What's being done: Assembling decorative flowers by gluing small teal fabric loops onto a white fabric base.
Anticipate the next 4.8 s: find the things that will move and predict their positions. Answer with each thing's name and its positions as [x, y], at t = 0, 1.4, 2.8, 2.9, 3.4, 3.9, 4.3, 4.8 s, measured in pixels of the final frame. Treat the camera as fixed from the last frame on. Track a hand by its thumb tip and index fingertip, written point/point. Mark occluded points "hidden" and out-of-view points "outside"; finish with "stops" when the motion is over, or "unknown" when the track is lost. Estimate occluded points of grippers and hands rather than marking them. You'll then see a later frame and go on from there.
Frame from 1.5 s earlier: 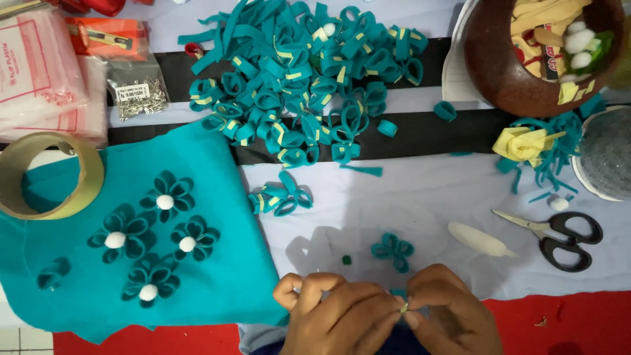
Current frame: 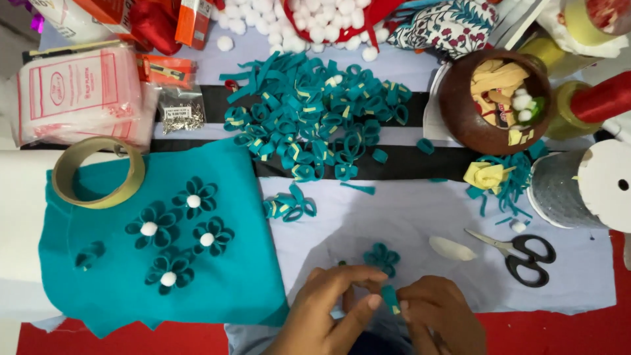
teal fabric loop: [390, 299] [388, 302] [376, 269] [375, 267] stops
left hand: [378, 296]/[382, 276] [382, 308]/[386, 290] [371, 280]/[375, 273] [373, 276]/[373, 268] [376, 275]/[378, 266] [380, 272]/[360, 257] [373, 270]/[367, 260] [373, 272]/[371, 263]
right hand: [406, 308]/[399, 311] [400, 306]/[394, 291] [413, 287]/[404, 283] [411, 287]/[402, 283] [401, 281]/[403, 251] [399, 273]/[397, 245] [397, 275]/[396, 255] [396, 274]/[394, 256]

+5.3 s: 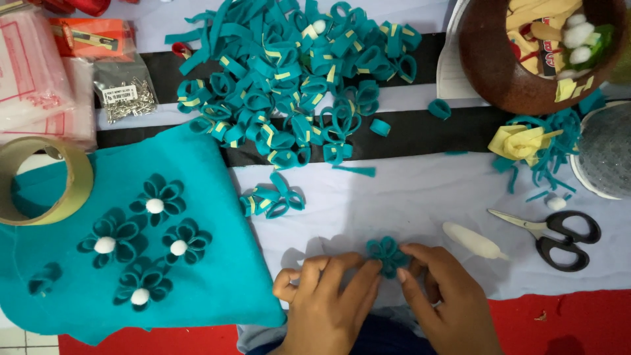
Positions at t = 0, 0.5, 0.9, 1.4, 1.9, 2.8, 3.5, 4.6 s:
teal fabric loop: [378, 267] [378, 267] [378, 268] [381, 268] [378, 267] [377, 261] [294, 196] hidden
small bunch of teal loops: [272, 199] [272, 199] [272, 199] [272, 199] [272, 199] [272, 199] [269, 196] [298, 120]
left hand: [376, 276]/[378, 264] [376, 274]/[371, 258] [378, 273]/[374, 255] [380, 278]/[377, 256] [373, 277]/[374, 238] [362, 273]/[377, 281] [313, 234]/[293, 210] [235, 306]/[243, 308]
right hand: [402, 274]/[400, 247] [404, 274]/[402, 238] [402, 274]/[399, 237] [403, 275]/[402, 234] [411, 273]/[396, 239] [420, 274]/[416, 254] [421, 260]/[426, 251] [299, 176]/[288, 175]

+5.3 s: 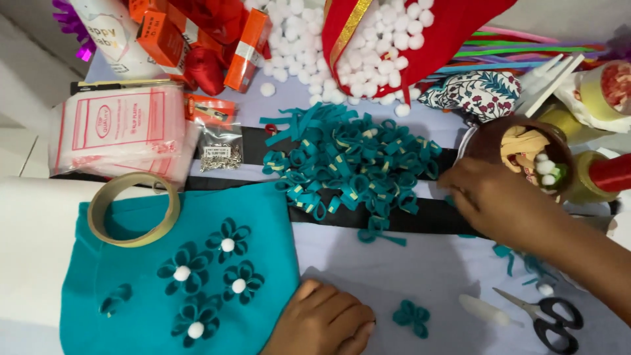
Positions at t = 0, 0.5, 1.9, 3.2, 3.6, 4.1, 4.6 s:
teal loop with yellow tape: hidden hidden [349, 292] [389, 269] [385, 302] outside outside
teal loop with yellow tape: hidden hidden [371, 285] [406, 353] [410, 216] stops
left hand: [372, 321]/[370, 321] [369, 312]/[367, 313] [344, 300]/[355, 284] [398, 284]/[378, 263] [386, 309]/[380, 296] outside outside
right hand: [453, 192]/[439, 189] [370, 229]/[367, 234] [381, 312]/[371, 303] outside [433, 321]/[424, 291] outside/[423, 354] outside

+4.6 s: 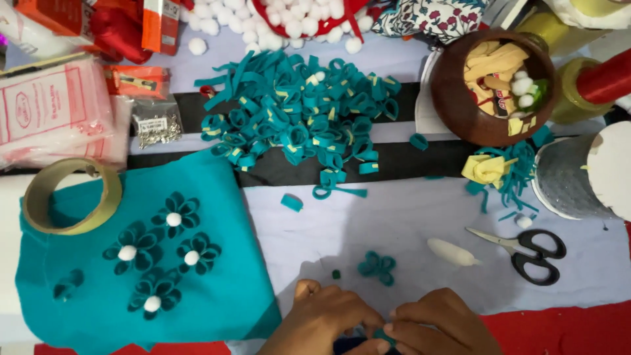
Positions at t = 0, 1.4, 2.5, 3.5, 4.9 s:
small white glue bottle: [453, 252] [453, 252] [453, 252] [453, 252] [480, 270]
teal loop with yellow tape: [383, 336] [389, 317] hidden [374, 272] [372, 280]
left hand: [386, 335]/[380, 334] [380, 318]/[384, 316] [377, 275]/[373, 279] [373, 277]/[359, 275] [370, 285]/[369, 284]
right hand: [389, 337]/[387, 332] [398, 309]/[393, 325] [401, 305]/[388, 304] [397, 285]/[396, 274] [458, 261]/[468, 253]

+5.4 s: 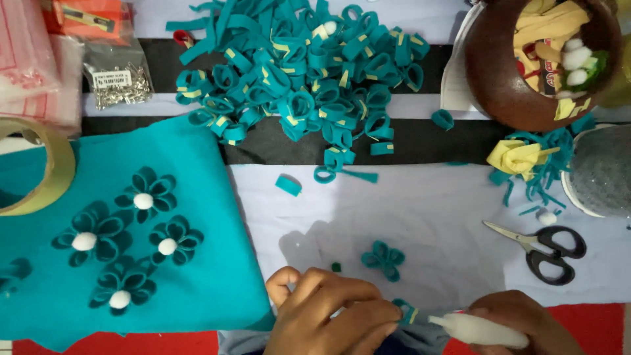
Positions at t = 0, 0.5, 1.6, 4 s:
small white glue bottle: [481, 330] [531, 294] [492, 312] [497, 324]
teal loop with yellow tape: [405, 312] [404, 285] [400, 293] [403, 294]
left hand: [398, 310]/[400, 313] [392, 290]/[394, 282] [390, 295]/[394, 296] [390, 296]/[396, 300]
right hand: [464, 345]/[458, 324] [531, 274]/[522, 302] [507, 290]/[518, 322] [478, 351]/[494, 322]

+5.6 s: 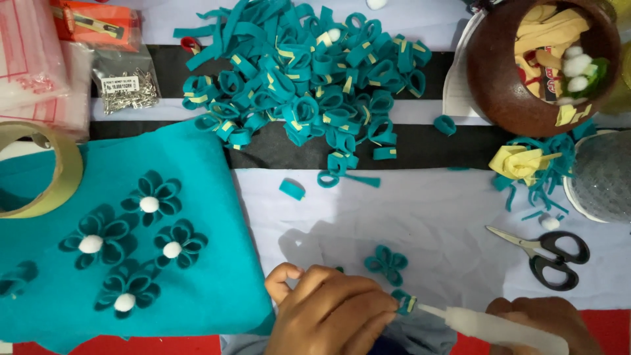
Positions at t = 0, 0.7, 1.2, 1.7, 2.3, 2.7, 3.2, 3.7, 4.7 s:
small white glue bottle: [501, 331] [502, 324] [498, 341] [499, 346] [501, 344] [500, 341] [490, 345] [526, 315] [493, 272]
teal loop with yellow tape: [404, 303] [405, 306] [405, 309] [409, 310] [410, 311] [410, 316] [408, 316] [394, 302] hidden
left hand: [390, 302]/[393, 309] [377, 317]/[393, 318] [366, 323]/[388, 315] [385, 318]/[394, 323] [384, 320]/[397, 324] [389, 320]/[395, 330] [388, 319]/[397, 327] [367, 308]/[384, 310] [362, 288]/[370, 298]
right hand: [473, 348]/[495, 333] [514, 322]/[519, 314] outside/[497, 306] outside/[487, 317] outside/[498, 329] outside/[501, 334] outside/[495, 342] [549, 325]/[538, 295] [472, 275]/[484, 264]

